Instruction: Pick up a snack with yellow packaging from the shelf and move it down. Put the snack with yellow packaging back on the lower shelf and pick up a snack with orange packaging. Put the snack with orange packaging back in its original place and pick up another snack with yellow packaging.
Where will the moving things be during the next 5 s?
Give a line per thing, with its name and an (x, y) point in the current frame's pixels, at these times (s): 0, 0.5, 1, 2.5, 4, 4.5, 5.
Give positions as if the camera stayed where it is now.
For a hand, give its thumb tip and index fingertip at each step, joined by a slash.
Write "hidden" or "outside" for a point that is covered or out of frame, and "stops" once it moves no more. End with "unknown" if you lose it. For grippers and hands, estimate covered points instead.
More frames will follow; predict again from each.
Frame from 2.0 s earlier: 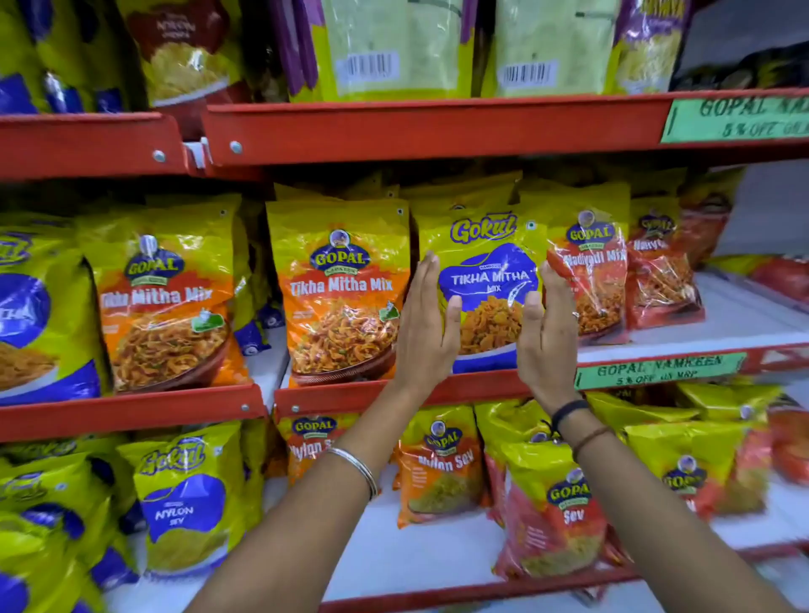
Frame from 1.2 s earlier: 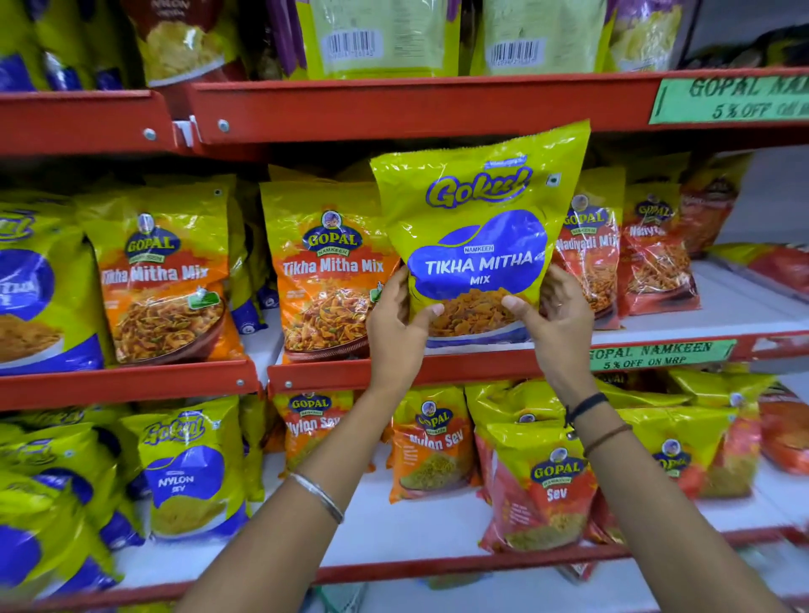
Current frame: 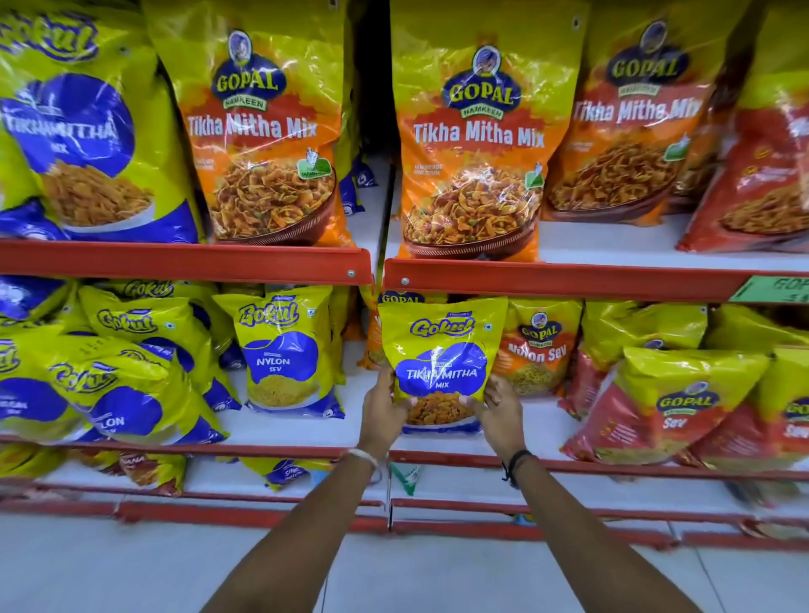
yellow and blue Gokul Tikha Mitha Mix bag: (441, 364) (436, 364) (434, 385) (434, 385) (434, 385) (438, 364) (437, 367)
orange Gopal Tikha Mitha Mix bag: (259, 126) (259, 126) (261, 123) (397, 315) (653, 147) stops
left hand: (413, 404)/(408, 365) (390, 350)/(388, 333) (216, 163)/(197, 151) (360, 382)/(338, 350) (589, 230)/(587, 183) (416, 389)/(401, 364) (408, 410)/(401, 392)
right hand: (461, 401)/(475, 378) (454, 342)/(461, 328) (289, 188)/(334, 153) (433, 391)/(470, 342) (698, 229)/(742, 202) (478, 393)/(490, 373) (454, 412)/(463, 390)

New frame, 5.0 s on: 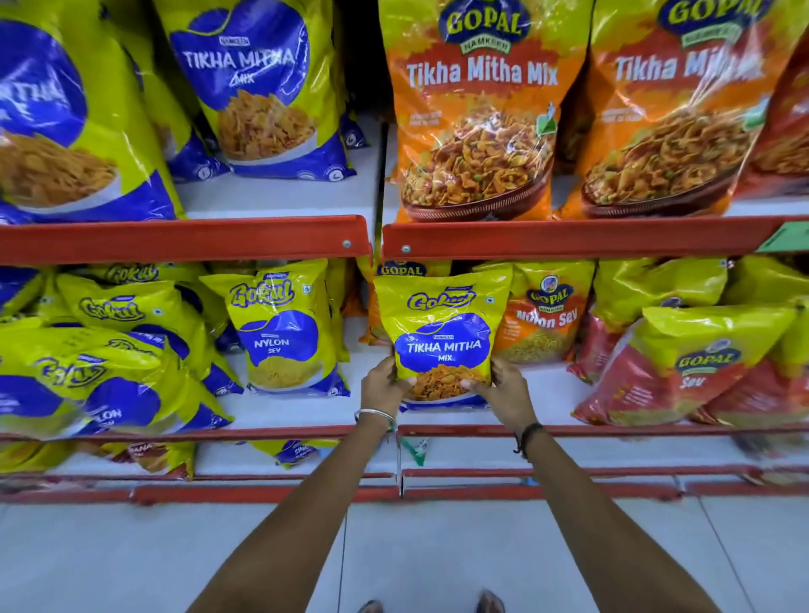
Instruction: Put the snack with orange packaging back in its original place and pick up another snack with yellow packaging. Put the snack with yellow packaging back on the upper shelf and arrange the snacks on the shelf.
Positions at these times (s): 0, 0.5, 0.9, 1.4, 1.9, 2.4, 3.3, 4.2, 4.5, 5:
yellow and blue Gokul Tikha Mitha Mix bag: (442, 339) (394, 326) (347, 283) (277, 109) (256, 99) (260, 98) (242, 88) (254, 91) stops
orange Gopal Tikha Mitha Mix bag: (680, 81) (680, 81) (680, 81) (680, 81) (680, 81) (680, 81) (680, 81) (674, 79) (651, 96) (657, 84)
left hand: (415, 384)/(407, 366) (352, 390)/(350, 368) (294, 348)/(288, 316) (216, 217)/(169, 173) (210, 153)/(188, 130) outside/(102, 6) (253, 74)/(227, 5) (601, 36)/(593, 39) (603, 21)/(576, 36) (695, 85)/(712, 6)
right hand: (462, 383)/(471, 361) (426, 393)/(443, 355) (375, 352)/(391, 312) (332, 209)/(364, 153) (287, 148)/(312, 122) outside (317, 57)/outside (779, 19)/outside (796, 3)/(786, 30) (714, 91)/(751, 18)

